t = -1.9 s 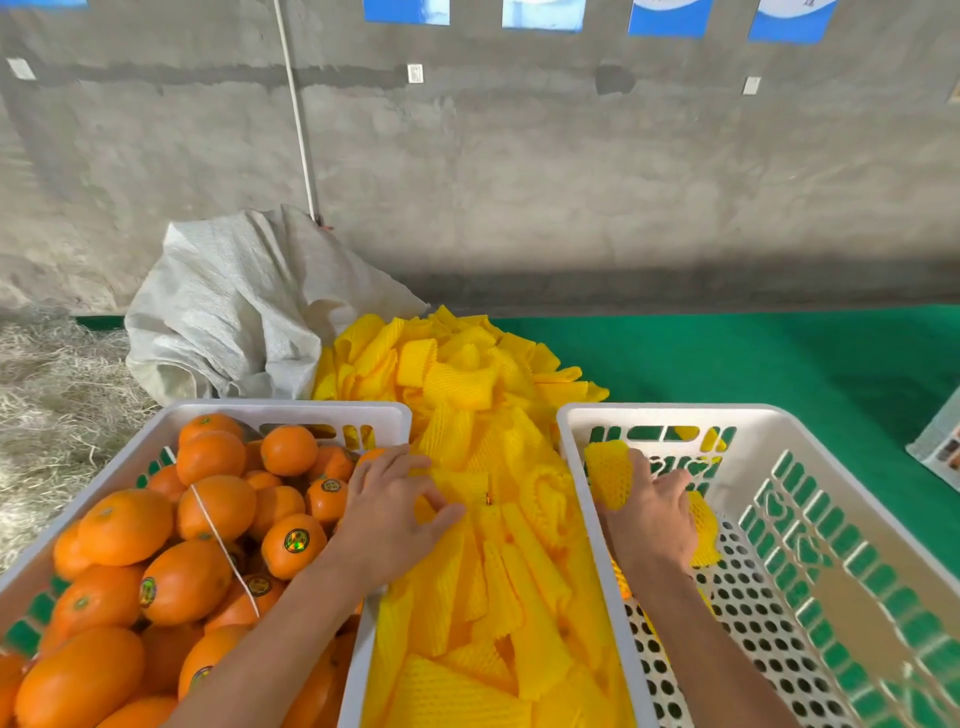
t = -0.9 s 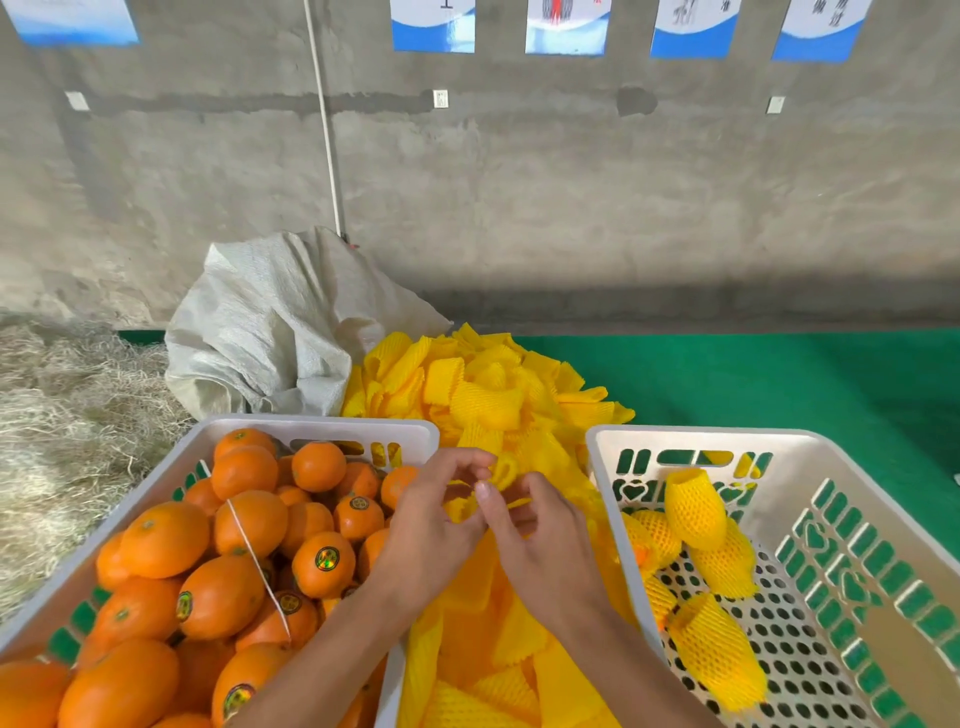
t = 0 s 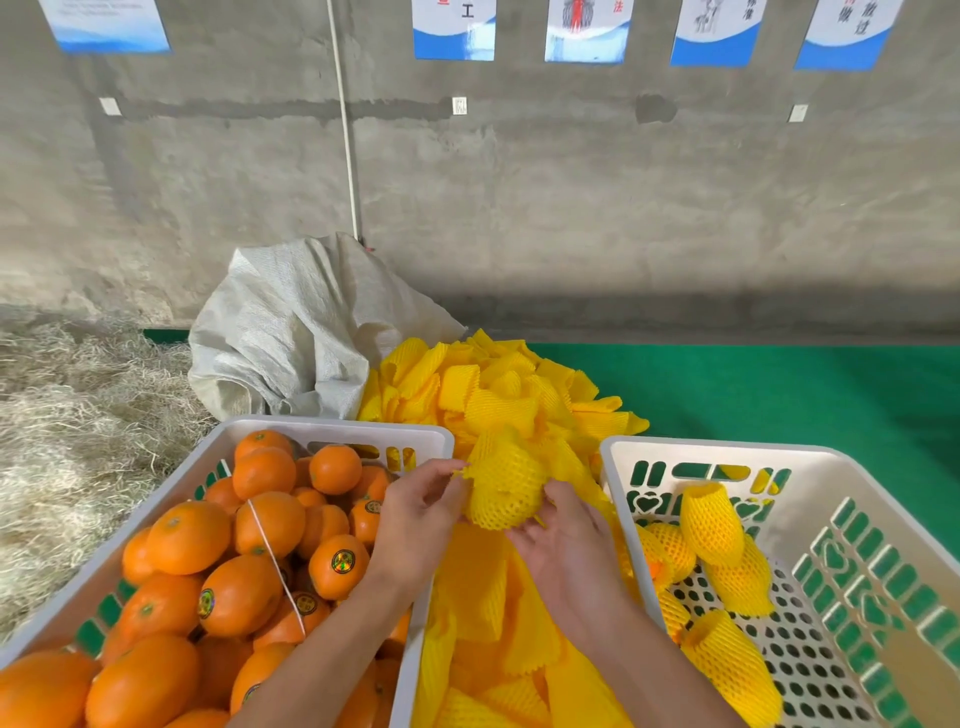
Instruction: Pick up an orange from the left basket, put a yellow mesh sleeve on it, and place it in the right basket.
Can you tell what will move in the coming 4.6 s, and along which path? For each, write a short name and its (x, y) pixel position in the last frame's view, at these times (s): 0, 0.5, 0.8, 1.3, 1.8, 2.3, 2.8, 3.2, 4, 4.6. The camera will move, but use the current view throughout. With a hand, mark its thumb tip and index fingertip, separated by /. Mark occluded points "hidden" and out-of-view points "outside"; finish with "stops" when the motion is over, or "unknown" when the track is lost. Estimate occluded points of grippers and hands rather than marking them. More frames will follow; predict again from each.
yellow mesh sleeve: (502, 480) (518, 506) (523, 505) (529, 500) (545, 542) (528, 476) (517, 523) (483, 471) (671, 433) hidden
orange: (339, 566) (339, 566) (323, 572) (446, 470) (534, 504) (522, 518) (497, 490) (474, 502) (671, 445) hidden
orange: hidden hidden hidden hidden hidden (389, 558) (389, 558) (389, 558) (401, 551) (407, 547)
left hand: (459, 479)/(474, 474) (456, 460)/(466, 489) (390, 571)/(376, 534) (469, 475)/(455, 422) (535, 529)/(532, 451) (554, 566)/(512, 489) (525, 532)/(477, 462) (515, 531)/(465, 474) (420, 501)/(419, 483) (409, 559)/(433, 523)
right hand: (538, 483)/(523, 471) (552, 463)/(527, 469) (553, 467)/(529, 477) (569, 463)/(536, 482) (576, 461)/(575, 452) (545, 466)/(536, 489) (528, 482)/(533, 466) (500, 505)/(492, 492) (635, 455)/(700, 430) (590, 461)/(590, 452)

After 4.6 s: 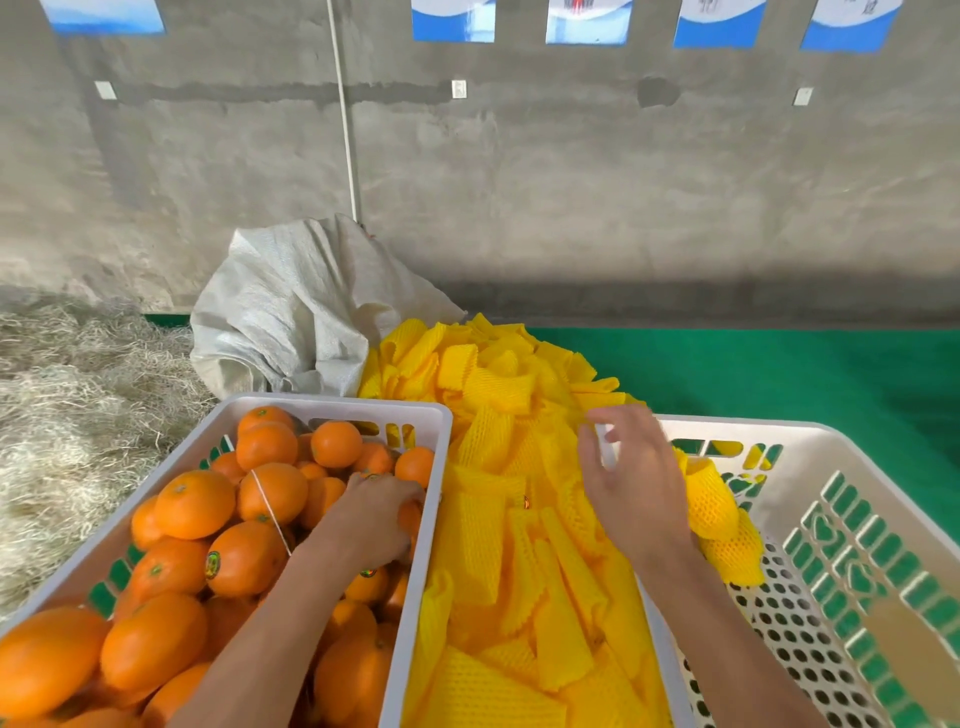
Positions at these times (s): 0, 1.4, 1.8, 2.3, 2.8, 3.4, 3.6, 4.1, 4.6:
orange: (406, 516) (485, 456) (472, 457) (467, 481) (445, 426) (541, 482) (519, 472) (482, 457) (568, 436)
yellow mesh sleeve: hidden (522, 446) (519, 453) (537, 473) (581, 461) (553, 524) (557, 474) (493, 450) (568, 427)
left hand: (409, 529)/(432, 495) (516, 456)/(495, 418) (512, 464)/(484, 425) (486, 458)/(492, 441) (455, 429)/(461, 415) (552, 495)/(542, 470) (539, 474)/(521, 473) (497, 479)/(490, 454) (527, 480)/(541, 475)
right hand: (584, 432)/(585, 423) (528, 442)/(524, 439) (532, 454)/(527, 451) (557, 436)/(534, 450) (622, 421)/(594, 448) (561, 423)/(551, 464) (552, 434)/(549, 441) (516, 444)/(529, 446) (569, 422)/(595, 413)

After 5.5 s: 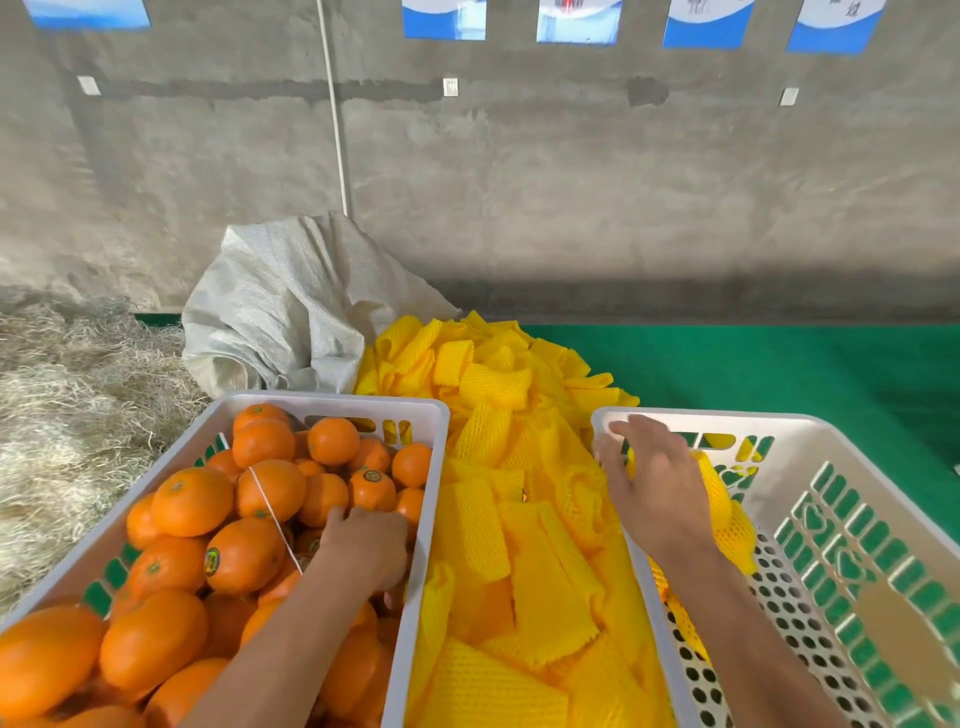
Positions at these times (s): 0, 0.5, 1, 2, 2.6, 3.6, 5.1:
orange: hidden hidden (434, 428) (462, 472) (466, 474) (477, 436) (535, 497)
yellow mesh sleeve: hidden hidden (509, 439) (496, 433) (510, 441) (564, 457) hidden
left hand: (383, 574)/(393, 539) (376, 579)/(385, 527) (454, 441)/(453, 406) (495, 451)/(503, 467) (490, 470)/(492, 470) (481, 454)/(477, 406) (547, 472)/(558, 457)
right hand: (604, 441)/(609, 435) (471, 544)/(474, 466) (517, 456)/(531, 445) (504, 452)/(509, 439) (538, 441)/(519, 434) (607, 422)/(580, 425) (524, 459)/(545, 476)

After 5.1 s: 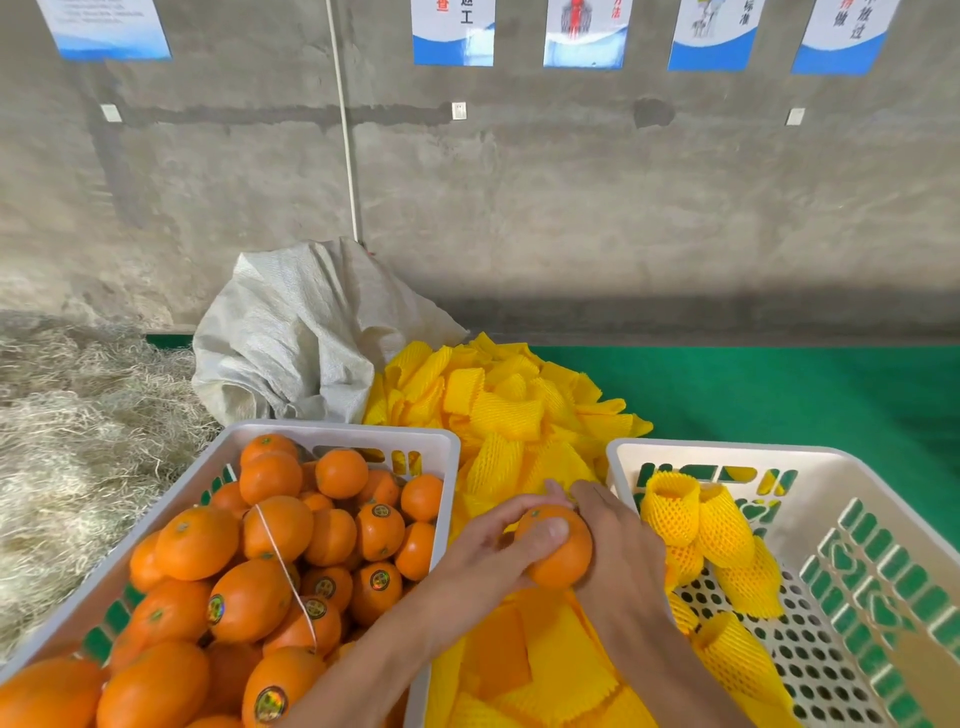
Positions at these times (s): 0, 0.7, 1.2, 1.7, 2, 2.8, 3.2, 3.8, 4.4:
orange: (552, 546) (501, 516) (501, 505) (503, 495) (477, 499) (627, 466) (643, 488) (663, 515) (663, 515)
yellow mesh sleeve: hidden (543, 553) (509, 500) (505, 469) (494, 473) (628, 455) (666, 493) (663, 512) (663, 512)
left hand: (565, 520)/(575, 500) (551, 510)/(490, 475) (484, 451)/(532, 481) (547, 505)/(497, 460) (510, 496)/(472, 466) (481, 485)/(481, 459) (429, 539)/(418, 500) (389, 532)/(378, 502) (510, 506)/(475, 454)
right hand: (539, 500)/(561, 517) (545, 479)/(536, 497) (494, 512)/(516, 454) (549, 473)/(531, 457) (512, 502)/(511, 482) (579, 482)/(644, 418) (666, 514)/(657, 498) (498, 566)/(501, 522) (549, 492)/(562, 488)

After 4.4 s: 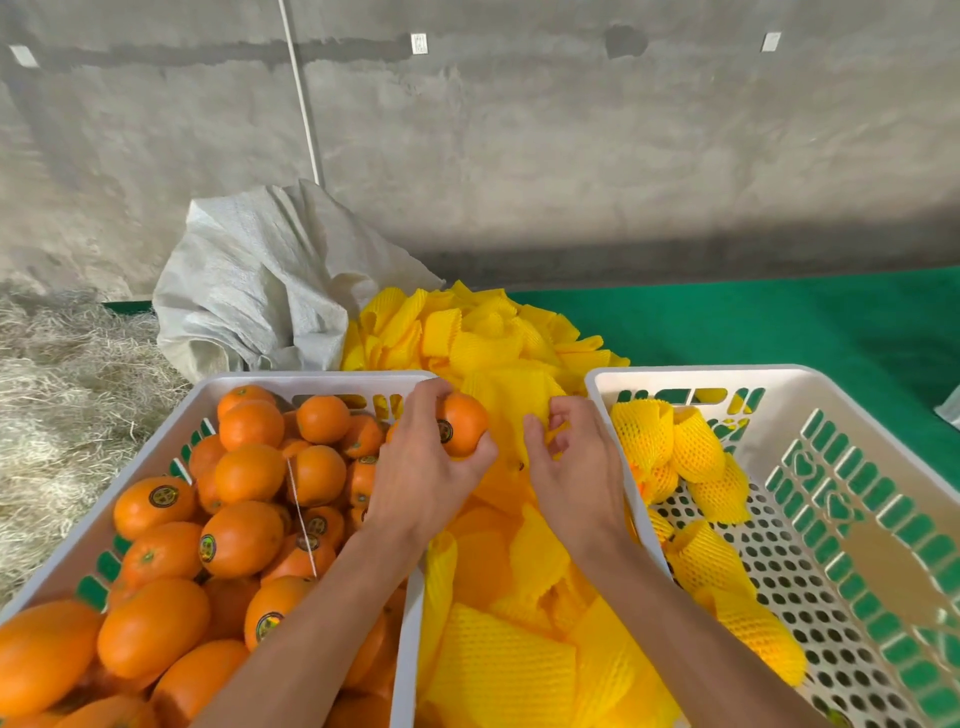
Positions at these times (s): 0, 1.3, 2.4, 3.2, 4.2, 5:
orange: (461, 423) (444, 412) (462, 429) (465, 417) (512, 443) (462, 439)
yellow mesh sleeve: (518, 408) (510, 407) (527, 444) (531, 448) (524, 415) (488, 417)
left hand: (493, 432)/(454, 385) (474, 411)/(450, 374) (501, 413)/(492, 419) (456, 391)/(474, 381) (516, 425)/(513, 430) (487, 444)/(467, 434)
right hand: (529, 417)/(542, 412) (535, 417)/(519, 403) (549, 412)/(520, 420) (559, 391)/(528, 406) (544, 386)/(542, 443) (479, 427)/(488, 422)

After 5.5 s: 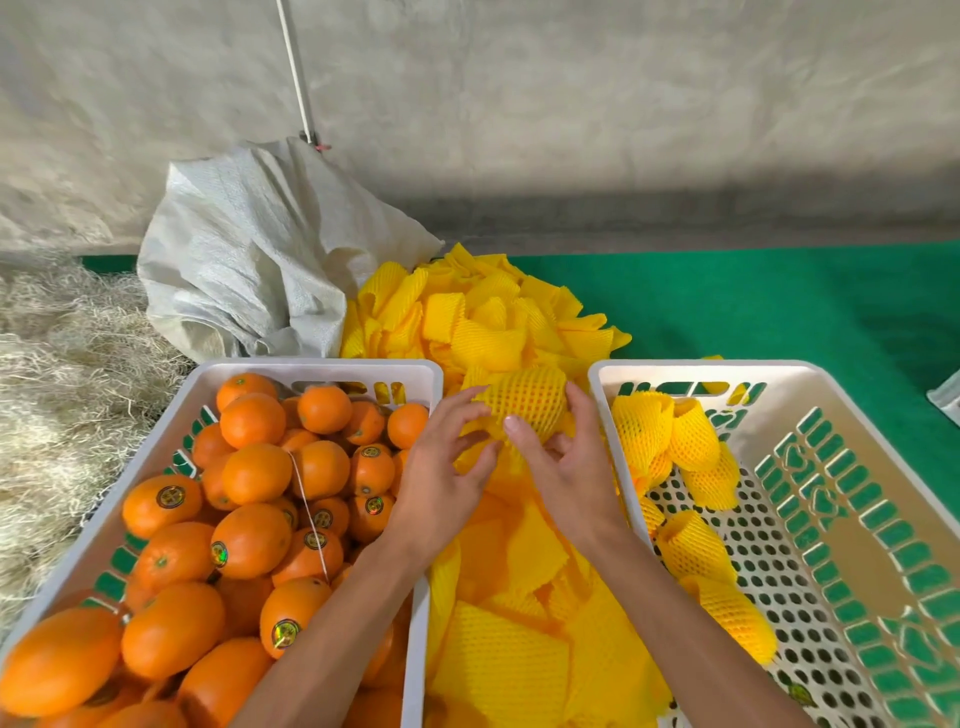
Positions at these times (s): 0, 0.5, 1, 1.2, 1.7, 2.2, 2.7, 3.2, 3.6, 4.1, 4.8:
orange: (525, 402) (547, 406) hidden hidden hidden hidden hidden hidden hidden (677, 286) (637, 390)
yellow mesh sleeve: (525, 401) (544, 396) hidden hidden hidden hidden hidden hidden hidden (676, 286) (637, 390)
left hand: (495, 442)/(493, 417) (467, 430)/(463, 406) (465, 433)/(458, 405) (466, 432)/(461, 402) (490, 429)/(493, 403) (621, 350)/(618, 344) (665, 353)/(662, 347) (637, 402)/(615, 406) (631, 379)/(624, 382) (683, 263)/(669, 249) (613, 427)/(612, 386)
right hand: (516, 418)/(554, 381) (594, 418)/(599, 384) (538, 375)/(563, 339) (537, 388)/(562, 379) (534, 383)/(551, 404) (620, 344)/(620, 353) (672, 356)/(679, 362) (650, 391)/(648, 395) (649, 388)/(639, 390) (660, 299)/(671, 278) (672, 408)/(669, 394)

